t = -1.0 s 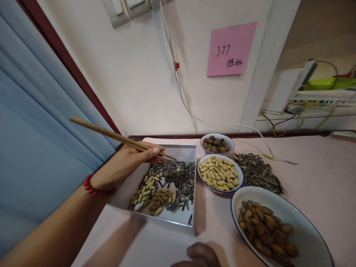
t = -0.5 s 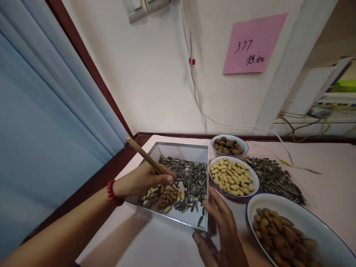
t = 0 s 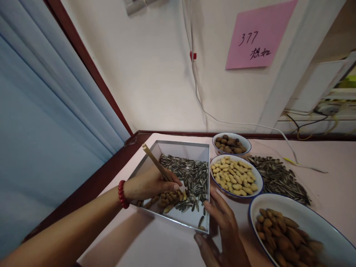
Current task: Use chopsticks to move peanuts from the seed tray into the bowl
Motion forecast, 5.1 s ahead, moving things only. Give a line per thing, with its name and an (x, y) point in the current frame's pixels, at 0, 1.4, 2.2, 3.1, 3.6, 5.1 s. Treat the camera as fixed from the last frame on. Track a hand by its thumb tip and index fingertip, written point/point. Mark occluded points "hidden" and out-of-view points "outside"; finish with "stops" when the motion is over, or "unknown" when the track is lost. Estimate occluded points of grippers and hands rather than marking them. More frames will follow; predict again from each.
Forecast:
pair of wooden chopsticks: (162, 171) (182, 128) (165, 165) (166, 119) (214, 122) (155, 162)
peanut in shell: hidden hidden (184, 193) (215, 157) hidden hidden
left hand: (182, 188)/(182, 187) (222, 147)/(220, 148) (187, 184)/(187, 185) (202, 137)/(203, 140) (239, 140)/(236, 145) (175, 178)/(176, 175)
right hand: (203, 228)/(203, 207) (200, 230)/(199, 205) (204, 223)/(201, 201) (199, 223)/(200, 198) (200, 220)/(200, 198) (205, 223)/(201, 200)

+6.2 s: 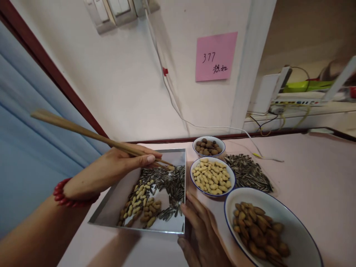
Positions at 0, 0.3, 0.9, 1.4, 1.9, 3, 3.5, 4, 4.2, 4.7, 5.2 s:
pair of wooden chopsticks: (108, 142) (167, 142) (114, 154) (134, 167) (135, 167) (136, 168) (119, 160) (179, 130) (196, 135) (141, 143) (128, 175)
peanut in shell: (171, 168) (199, 172) hidden hidden hidden hidden hidden hidden hidden hidden hidden
peanut in shell: hidden hidden hidden hidden hidden hidden (150, 175) (194, 166) (212, 162) hidden hidden
left hand: (157, 157)/(159, 155) (198, 163)/(202, 163) (151, 171)/(154, 169) (150, 177)/(150, 179) (150, 178)/(151, 180) (149, 178)/(151, 179) (150, 170)/(151, 169) (207, 147)/(210, 146) (217, 150)/(217, 150) (177, 156)/(179, 153) (146, 184)/(148, 184)

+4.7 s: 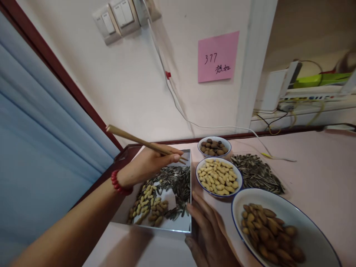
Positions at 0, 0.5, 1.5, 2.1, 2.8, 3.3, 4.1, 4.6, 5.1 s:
pair of wooden chopsticks: (147, 145) (136, 175) (126, 169) (167, 147) (142, 167) stops
left hand: (181, 157)/(184, 154) (153, 184)/(154, 184) (150, 178)/(153, 177) (203, 163)/(207, 161) (158, 175)/(159, 176) (159, 177)/(161, 177) stops

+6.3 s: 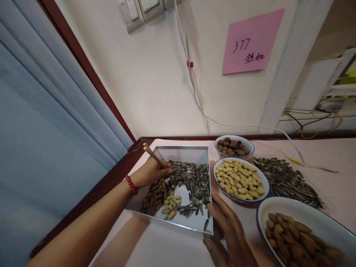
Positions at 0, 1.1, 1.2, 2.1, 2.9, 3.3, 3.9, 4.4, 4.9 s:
pair of wooden chopsticks: (157, 159) (186, 134) (182, 134) (161, 172) (157, 172) (157, 172) (154, 169) (161, 171) (157, 139)
peanut in shell: hidden hidden hidden hidden hidden hidden (178, 192) (177, 191) (203, 170)
left hand: (174, 171)/(174, 172) (222, 154)/(223, 154) (219, 154)/(218, 152) (178, 188)/(179, 187) (178, 188)/(178, 187) (178, 189)/(178, 188) (177, 182)/(177, 180) (180, 185)/(178, 188) (187, 149)/(189, 152)

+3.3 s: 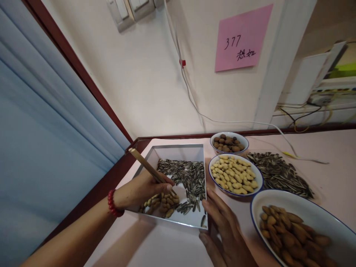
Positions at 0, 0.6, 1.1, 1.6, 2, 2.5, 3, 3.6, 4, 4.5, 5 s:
pair of wooden chopsticks: (153, 172) (150, 169) (157, 170) (151, 139) (207, 126) (169, 130) (153, 175) (156, 174) (132, 136) (220, 129) (133, 149)
peanut in shell: hidden (175, 190) (174, 189) (198, 167) (242, 157) hidden hidden hidden hidden hidden hidden
peanut in shell: hidden hidden hidden hidden hidden hidden hidden (177, 200) (190, 169) hidden hidden
left hand: (174, 188)/(174, 186) (173, 181)/(174, 179) (176, 183)/(175, 186) (180, 148)/(184, 151) (237, 138)/(237, 142) (208, 142)/(208, 143) (176, 191)/(177, 191) (177, 189)/(177, 190) (172, 153)/(176, 154) (261, 151)/(256, 157) (171, 164)/(174, 163)
right hand: (207, 227)/(201, 204) (207, 226)/(200, 204) (206, 226)/(200, 203) (204, 225)/(200, 201) (199, 224)/(199, 200) (206, 227)/(199, 202) (208, 225)/(200, 203) (206, 227)/(200, 204) (207, 227)/(199, 202) (201, 226)/(199, 199) (208, 226)/(201, 202)

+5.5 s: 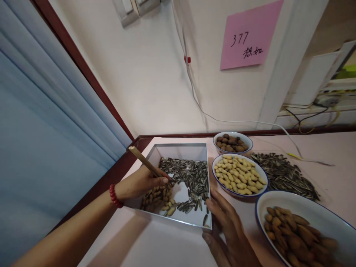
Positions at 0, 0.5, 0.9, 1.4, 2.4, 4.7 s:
pair of wooden chopsticks: (151, 168) (150, 168) (150, 168) (152, 168) (241, 128) (122, 172)
left hand: (170, 180)/(171, 180) (169, 179)/(170, 178) (169, 180)/(171, 179) (171, 179)/(172, 180) (272, 152)/(267, 156) (165, 184)/(170, 185)

